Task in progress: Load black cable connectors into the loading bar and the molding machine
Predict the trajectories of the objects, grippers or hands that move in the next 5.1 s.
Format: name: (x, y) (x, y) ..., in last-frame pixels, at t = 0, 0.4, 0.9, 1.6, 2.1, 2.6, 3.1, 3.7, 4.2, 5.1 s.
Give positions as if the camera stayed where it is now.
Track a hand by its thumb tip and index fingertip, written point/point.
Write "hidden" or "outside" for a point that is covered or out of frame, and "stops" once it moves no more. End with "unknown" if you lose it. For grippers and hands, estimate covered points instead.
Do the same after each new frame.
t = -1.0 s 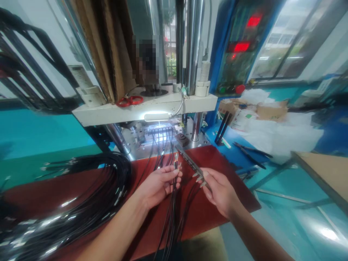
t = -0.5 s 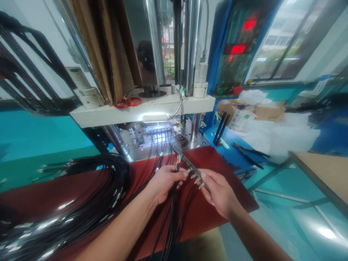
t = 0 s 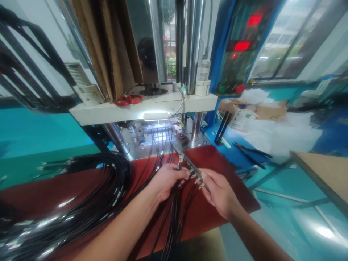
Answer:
left hand: (192, 175)/(189, 176) (191, 173)/(187, 173) (179, 164)/(178, 165) (186, 170)/(183, 173) (186, 169)/(183, 173) (170, 168)/(169, 164) (173, 158)/(174, 161) (180, 166)/(178, 168) (181, 167)/(179, 169) (175, 166)/(174, 166)

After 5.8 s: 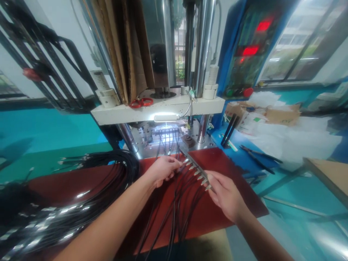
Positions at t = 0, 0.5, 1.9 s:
metal loading bar: (197, 167) (197, 167) (205, 172)
small bunch of black cables: (166, 149) (166, 149) (164, 161)
left hand: (183, 164)/(179, 169) (184, 164)/(179, 170) (164, 145)/(161, 146)
right hand: (208, 174)/(200, 172) (208, 174)/(201, 172) (208, 182)/(206, 180)

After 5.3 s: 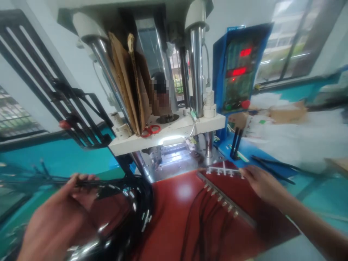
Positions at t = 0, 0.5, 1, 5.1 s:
metal loading bar: (225, 199) (225, 199) (225, 199) (179, 149)
metal loading bar: (228, 173) (233, 179) (230, 170) (230, 170)
small bunch of black cables: (203, 226) (203, 226) (203, 226) (188, 188)
right hand: (241, 171)/(243, 176) (244, 183)/(244, 180) (232, 170)/(232, 173) (186, 142)/(188, 142)

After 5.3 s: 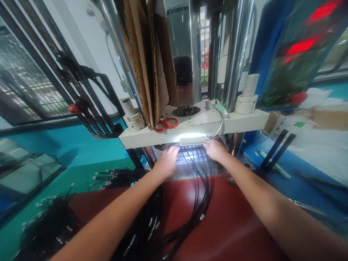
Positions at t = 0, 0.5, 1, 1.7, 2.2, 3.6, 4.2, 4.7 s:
left hand: (174, 158)/(180, 149) (177, 155)/(183, 146) (179, 156)/(184, 146) (180, 154)/(187, 146) (182, 154)/(186, 146) (181, 155)/(188, 146) stops
right hand: (205, 144)/(204, 145) (200, 147)/(199, 145) stops

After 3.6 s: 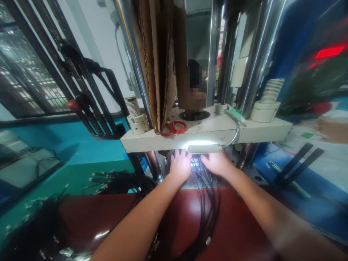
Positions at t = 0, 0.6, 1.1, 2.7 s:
left hand: (186, 161)/(193, 152) (190, 160)/(195, 152) (188, 160)/(195, 153) (195, 157)/(195, 150)

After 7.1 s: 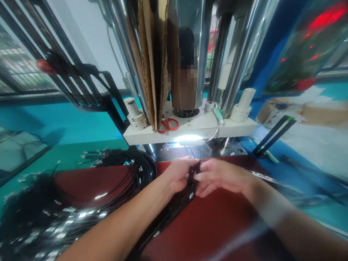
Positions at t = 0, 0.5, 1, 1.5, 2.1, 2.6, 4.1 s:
small bunch of black cables: (191, 180) (192, 180) (192, 179) (193, 180) (191, 181) (191, 180) (183, 187)
large coiled bundle of black cables: (90, 216) (90, 216) (90, 216) (90, 216) (90, 216) (90, 216) outside
left hand: (199, 163)/(199, 164) (201, 197)/(198, 189) (198, 188)/(199, 184) (196, 186)/(199, 182) (192, 185)/(187, 184) (197, 196)/(194, 183) unknown
right hand: (196, 180)/(192, 182) (210, 190)/(210, 191) (192, 173)/(192, 174) (194, 173)/(191, 171) (191, 174)/(189, 170) (193, 178)/(190, 175) outside/(99, 222)

